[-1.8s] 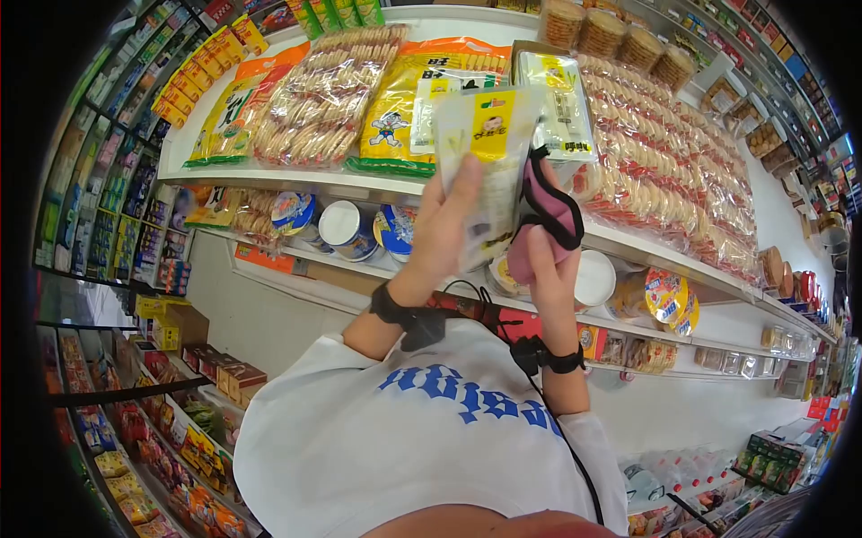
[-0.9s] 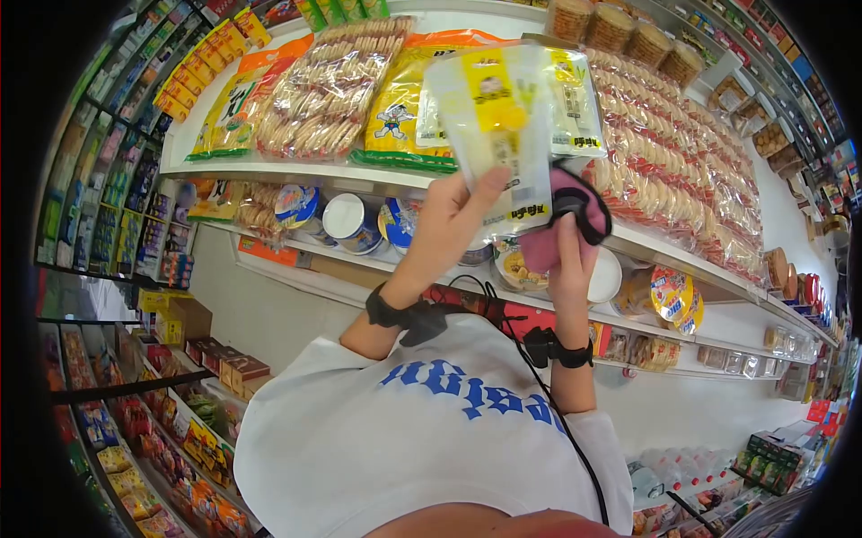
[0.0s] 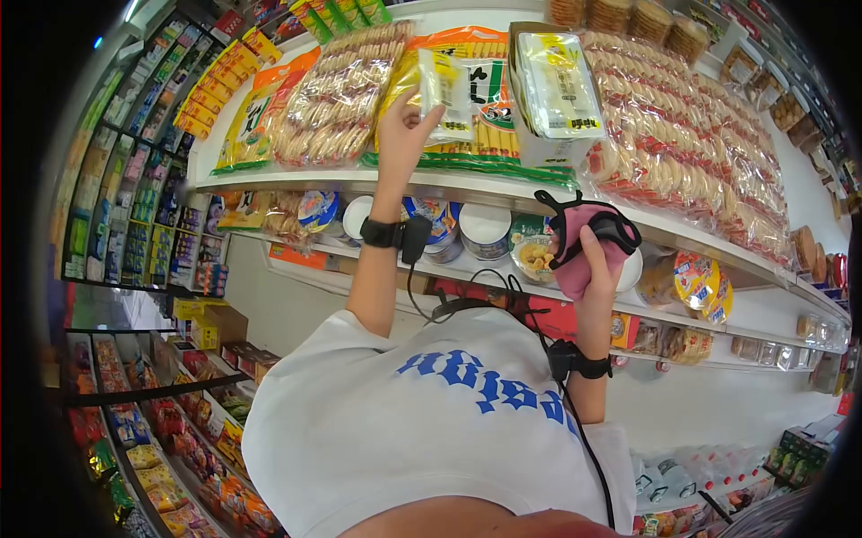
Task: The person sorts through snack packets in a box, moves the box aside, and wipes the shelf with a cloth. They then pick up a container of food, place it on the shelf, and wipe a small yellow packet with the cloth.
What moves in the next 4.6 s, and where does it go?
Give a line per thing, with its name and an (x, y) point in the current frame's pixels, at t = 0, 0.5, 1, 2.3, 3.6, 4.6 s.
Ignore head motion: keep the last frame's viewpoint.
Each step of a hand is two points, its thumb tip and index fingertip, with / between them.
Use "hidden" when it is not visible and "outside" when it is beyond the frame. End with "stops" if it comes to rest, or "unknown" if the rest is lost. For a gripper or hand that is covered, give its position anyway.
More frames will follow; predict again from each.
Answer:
pink cloth with black trim: (590, 242) (600, 247) (617, 234) (572, 177) (562, 240) (483, 180)
white and yellow snack packet: (560, 85) (567, 88) (594, 153) (539, 213) (511, 155) (475, 129)
left hand: (443, 108)/(427, 93) (544, 87)/(526, 55) (589, 190)/(602, 135) (554, 228)/(571, 193) (473, 142)/(472, 107) (446, 148)/(480, 130)
right hand: (584, 230)/(582, 215) (590, 241)/(597, 221) (637, 220)/(623, 210) (571, 182)/(566, 147) (527, 228)/(537, 202) (458, 207)/(491, 137)

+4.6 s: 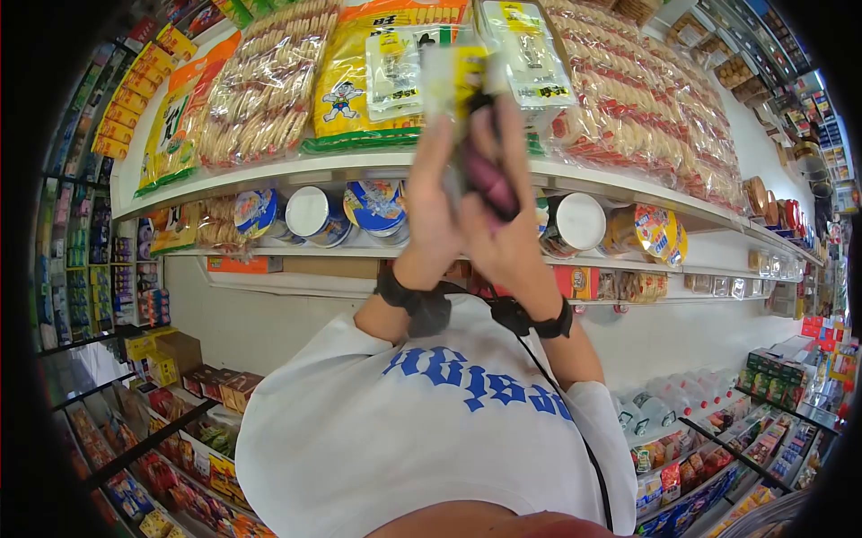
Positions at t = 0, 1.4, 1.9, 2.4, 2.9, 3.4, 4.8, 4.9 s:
pink cloth with black trim: (488, 161) (497, 208) (562, 208) (603, 205) (554, 191) (535, 161) (555, 223) (521, 226)
white and yellow snack packet: (455, 101) (389, 74) (400, 68) stops
white and yellow snack packet: (525, 54) (525, 54) (525, 54) (554, 157) (436, 157) (489, 152) (505, 111) (500, 96)
left hand: (428, 124)/(460, 102) (404, 94)/(363, 67) (547, 74)/(532, 31) (565, 218)/(592, 187) (446, 139)/(449, 109) (519, 189)/(514, 128) (444, 118)/(430, 62) (451, 127)/(468, 77)
right hand: (460, 194)/(493, 112) (478, 206)/(485, 195) (546, 200)/(545, 193) (593, 185)/(572, 172) (554, 180)/(550, 165) (522, 189)/(516, 118) (516, 218)/(540, 173) (486, 250)/(510, 179)

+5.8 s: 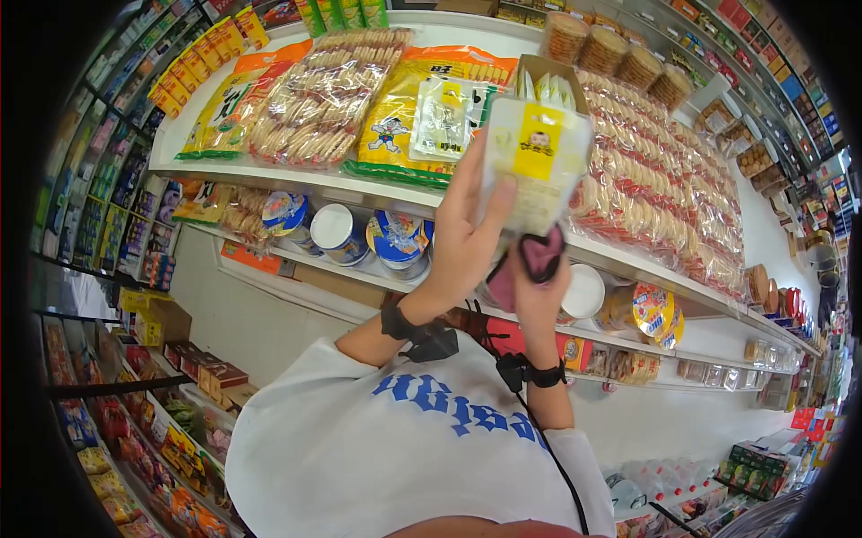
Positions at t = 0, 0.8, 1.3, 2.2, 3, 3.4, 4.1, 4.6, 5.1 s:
pink cloth with black trim: (531, 261) (540, 276) (538, 280) (574, 316) (707, 363) (709, 351) (675, 297) (614, 285) (563, 264)
white and yellow snack packet: (535, 164) (546, 209) (429, 117) stops
white and yellow snack packet: hidden hidden hidden hidden hidden hidden (592, 121) (621, 215) (534, 178)
left hand: (511, 185)/(491, 138) (517, 247)/(521, 215) (431, 118)/(418, 93) (332, 197)/(399, 209) (591, 149)/(582, 129) (585, 143)/(564, 133) (593, 123)/(575, 133) (600, 229)/(603, 204) (527, 168)/(547, 154)
right hand: (508, 246)/(535, 224) (519, 261)/(535, 252) (532, 267)/(542, 263) (567, 301)/(577, 299) (728, 370)/(729, 332) (726, 351)/(724, 326) (698, 302)/(693, 282) (617, 250)/(607, 241) (563, 254)/(591, 213)

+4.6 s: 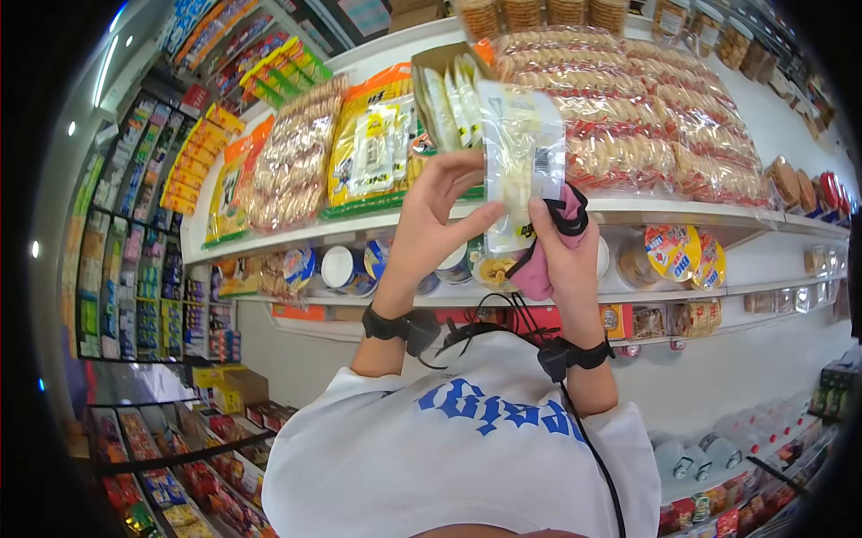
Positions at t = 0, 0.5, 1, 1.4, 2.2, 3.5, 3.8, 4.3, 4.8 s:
pink cloth with black trim: (552, 242) (472, 240) (498, 192) (537, 225) (475, 247) (503, 273) (445, 320) (437, 324) (622, 158)
white and yellow snack packet: (521, 164) (415, 172) (443, 174) (472, 177) (391, 178) (416, 183) (406, 228) (395, 198) (576, 86)
left hand: (489, 191)/(488, 163) (399, 167)/(430, 141) (506, 217)/(527, 189) (477, 194)/(469, 132) (345, 165)/(431, 120) (393, 184)/(424, 162) (427, 191)/(456, 176) (435, 202)/(492, 211) (423, 137)/(429, 133)
right hand: (536, 203)/(530, 196) (462, 231)/(488, 176) (494, 175)/(478, 160) (491, 207)/(498, 179) (453, 258)/(448, 203) (470, 245)/(480, 240) (428, 306)/(418, 272) (420, 317)/(411, 283) (610, 123)/(625, 127)

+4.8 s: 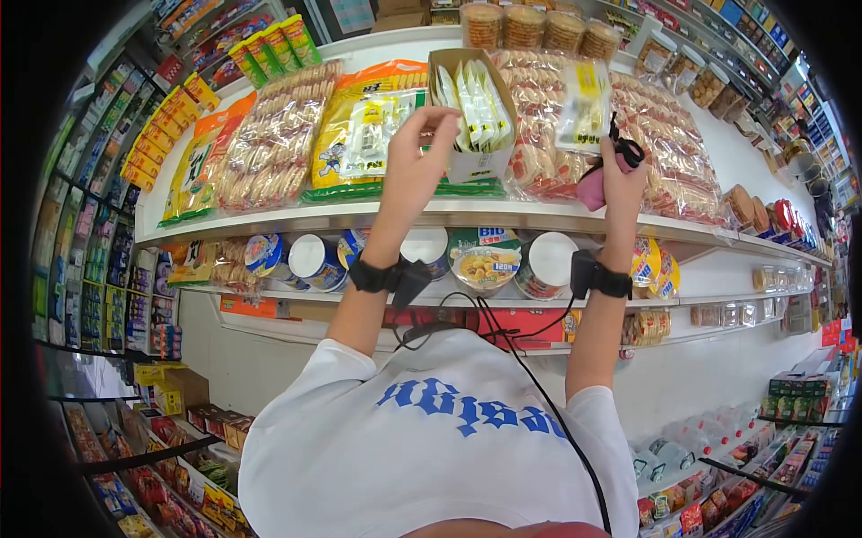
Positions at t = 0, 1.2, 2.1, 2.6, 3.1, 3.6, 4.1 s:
pink cloth with black trim: (609, 172) (572, 225) (519, 250) (533, 239) (531, 161) (557, 194) (528, 230)
white and yellow snack packet: hidden hidden (466, 180) (460, 182) (511, 190) (520, 200) (504, 145)
left hand: (456, 123)/(458, 121) (476, 123)/(470, 108) (482, 177)/(487, 142) (448, 146)/(487, 130) (492, 182)/(512, 151) (517, 189)/(523, 159) (488, 182)/(492, 122)
right hand: (604, 142)/(614, 147) (605, 204)/(579, 197) (485, 237)/(491, 229) (521, 215)/(517, 218) (518, 189)/(523, 142) (573, 194)/(550, 176) (509, 243)/(510, 222)

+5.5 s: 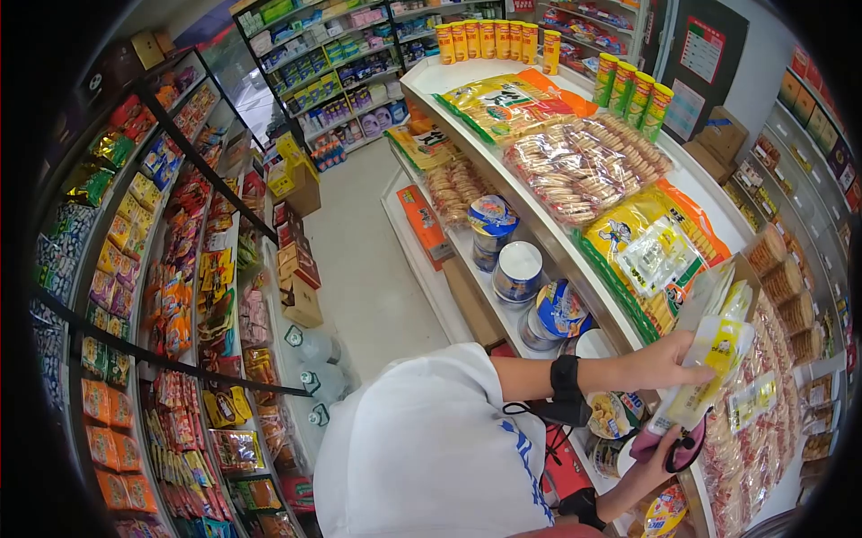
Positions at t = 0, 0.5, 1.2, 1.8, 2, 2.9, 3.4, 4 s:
pink cloth with black trim: (673, 444) (674, 441) (722, 458) (697, 474) (694, 468) (685, 445) (679, 445) (702, 447)
white and yellow snack packet: (703, 370) (680, 381) (778, 408) (767, 419) stops
white and yellow snack packet: hidden hidden hidden hidden hidden (730, 310) (728, 410) (691, 372)
left hand: (713, 378)/(725, 359) (695, 400)/(719, 373) (705, 353)/(716, 338) (705, 368)/(719, 356) (710, 371)/(724, 359) (716, 339)/(726, 328) (692, 403)/(718, 368) (706, 373)/(721, 364)
right hand: (674, 430)/(685, 424) (669, 422)/(688, 415) (742, 448)/(748, 446) (707, 468)/(713, 468) (702, 466)/(707, 465) (695, 443)/(701, 435) (695, 425)/(701, 416) (701, 449)/(703, 439)

